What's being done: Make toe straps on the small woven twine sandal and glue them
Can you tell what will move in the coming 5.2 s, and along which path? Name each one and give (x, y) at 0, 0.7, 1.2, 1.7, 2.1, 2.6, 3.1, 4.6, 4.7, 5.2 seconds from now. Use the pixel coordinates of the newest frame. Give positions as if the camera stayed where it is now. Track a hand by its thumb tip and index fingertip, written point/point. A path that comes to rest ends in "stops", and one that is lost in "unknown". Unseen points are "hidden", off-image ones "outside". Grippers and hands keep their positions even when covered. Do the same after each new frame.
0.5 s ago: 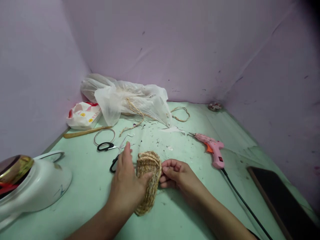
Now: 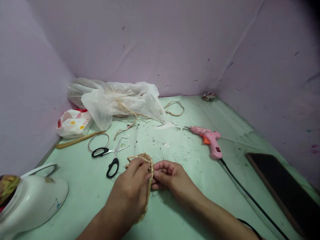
small woven twine sandal: (150, 182) (149, 182) (150, 174) (155, 177) (155, 179) (155, 179) (155, 178) (158, 170) (157, 170) (159, 183)
left hand: (147, 174)/(154, 170) (149, 174)/(151, 184) (138, 166)/(137, 169) (147, 176)/(143, 181) (148, 168)/(153, 149) (142, 165)/(147, 148) (141, 165)/(147, 161) (155, 185)/(157, 171) (157, 185)/(160, 172) (164, 187)/(168, 177)
right hand: (151, 171)/(153, 171) (151, 171)/(155, 177) (161, 158)/(163, 162) (165, 161)/(165, 161) (163, 163)/(153, 149) (165, 159)/(158, 151) (165, 162)/(165, 161) (165, 175)/(163, 152) (171, 174)/(167, 153) (164, 171)/(169, 180)

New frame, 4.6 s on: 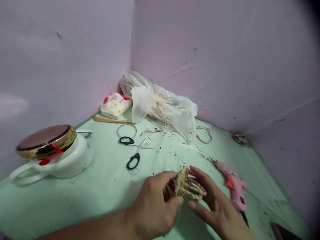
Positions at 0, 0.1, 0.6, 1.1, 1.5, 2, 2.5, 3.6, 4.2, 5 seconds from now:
small woven twine sandal: (184, 187) (183, 187) (187, 201) (178, 196) (172, 193) (172, 195) (169, 197) (168, 197) (171, 194) (175, 193)
left hand: (181, 201)/(183, 188) (182, 202)/(185, 189) (194, 209)/(198, 201) (183, 185)/(185, 177) (169, 177)/(165, 162) (168, 168)/(162, 161) (166, 170)/(161, 167) (164, 180)/(160, 177) (165, 177)/(161, 176) (169, 176)/(162, 161)
right hand: (191, 196)/(191, 172) (198, 199)/(197, 175) (197, 193)/(199, 204) (225, 178)/(210, 170) (191, 183)/(186, 173) (191, 181)/(189, 172) (186, 187)/(186, 174) (182, 188)/(180, 184) (181, 190)/(181, 179) (187, 187)/(185, 167)

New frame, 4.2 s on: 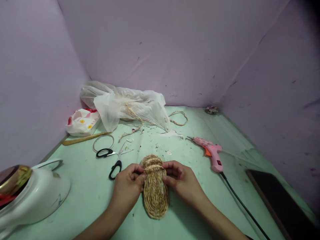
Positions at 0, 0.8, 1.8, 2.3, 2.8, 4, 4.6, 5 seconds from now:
small woven twine sandal: (155, 187) (157, 185) (150, 193) (152, 197) (152, 199) (152, 202) (155, 189) (160, 191)
left hand: (147, 174)/(144, 174) (148, 172)/(141, 160) (154, 179)/(150, 163) (158, 184)/(153, 169) (158, 186)/(155, 172) (159, 186)/(154, 172) (147, 175)/(145, 170) (148, 169)/(147, 170)
right hand: (163, 179)/(162, 169) (166, 174)/(162, 157) (159, 180)/(161, 166) (162, 175)/(158, 176) (161, 178)/(161, 179) (164, 179)/(161, 182) (170, 169)/(165, 162) (173, 164)/(166, 160)

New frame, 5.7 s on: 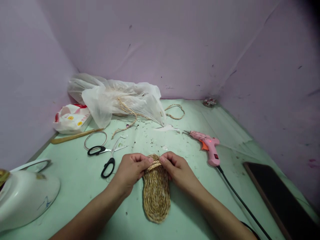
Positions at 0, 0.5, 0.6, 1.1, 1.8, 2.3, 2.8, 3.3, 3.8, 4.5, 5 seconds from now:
small woven twine sandal: (156, 189) (155, 188) (155, 188) (156, 189) (155, 190) (156, 180) (154, 182) stops
left hand: (156, 158)/(149, 166) (148, 158)/(146, 160) (148, 166)/(143, 163) (148, 172)/(145, 173) (147, 174)/(147, 177) (143, 170)/(140, 159) (143, 164)/(144, 161) (143, 166)/(145, 164) (142, 165)/(143, 166) (143, 164)/(143, 163) (139, 163)/(140, 154)
right hand: (160, 157)/(162, 165) (161, 159)/(161, 161) (163, 159)/(164, 161) (164, 168)/(163, 166) (168, 178)/(166, 173) (166, 168)/(170, 158) (164, 167)/(168, 159) (161, 168)/(163, 165) (162, 169)/(163, 167) (165, 168)/(162, 161) (164, 170)/(159, 161)

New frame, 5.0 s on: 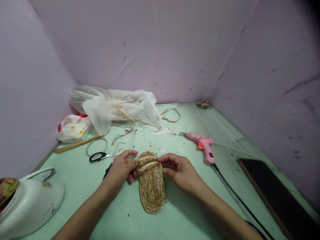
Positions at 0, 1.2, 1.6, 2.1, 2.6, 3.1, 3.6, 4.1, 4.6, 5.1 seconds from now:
small woven twine sandal: (151, 183) (151, 184) (151, 185) (151, 188) (152, 188) (152, 192) (152, 191) (150, 189) (149, 186) (150, 180)
left hand: (138, 166)/(139, 157) (147, 173)/(152, 161) (146, 177)/(150, 163) (141, 178)/(146, 163) (141, 166)/(144, 162) (141, 175)/(143, 176) (140, 173)/(140, 174) (139, 168)/(144, 169) (144, 160)/(149, 159) (144, 158)/(144, 156)
right hand: (162, 170)/(157, 163) (161, 168)/(160, 161) (162, 168)/(159, 161) (162, 163)/(155, 158) (162, 172)/(157, 156) (152, 173)/(155, 159) (153, 174)/(154, 161) (154, 173)/(155, 159) (155, 168)/(157, 158) (159, 161)/(152, 157)

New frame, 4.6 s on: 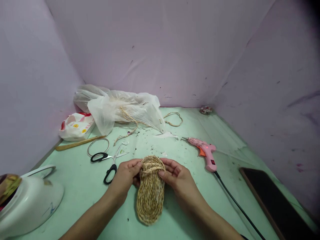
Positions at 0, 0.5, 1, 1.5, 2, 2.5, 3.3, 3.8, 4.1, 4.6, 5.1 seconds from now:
small woven twine sandal: (151, 191) (153, 185) (153, 187) (153, 189) (152, 193) (154, 192) (157, 190) (155, 190) (154, 191) (154, 188) (155, 199)
left hand: (147, 163)/(151, 163) (147, 161)/(147, 159) (147, 161)/(151, 160) (144, 163)/(147, 168) (148, 170)/(151, 160) (150, 169)/(153, 170) (150, 167)/(152, 167) (150, 168)/(151, 164) (138, 168)/(138, 161) (137, 171)/(143, 159) (145, 174)/(152, 173)
right hand: (158, 172)/(159, 162) (163, 166)/(156, 161) (164, 162)/(155, 159) (167, 163)/(164, 156) (162, 173)/(158, 167) (161, 170)/(156, 168) (166, 165)/(160, 163) (169, 177)/(165, 172) (169, 178)/(167, 179) (157, 184)/(154, 167) (156, 187)/(153, 169)

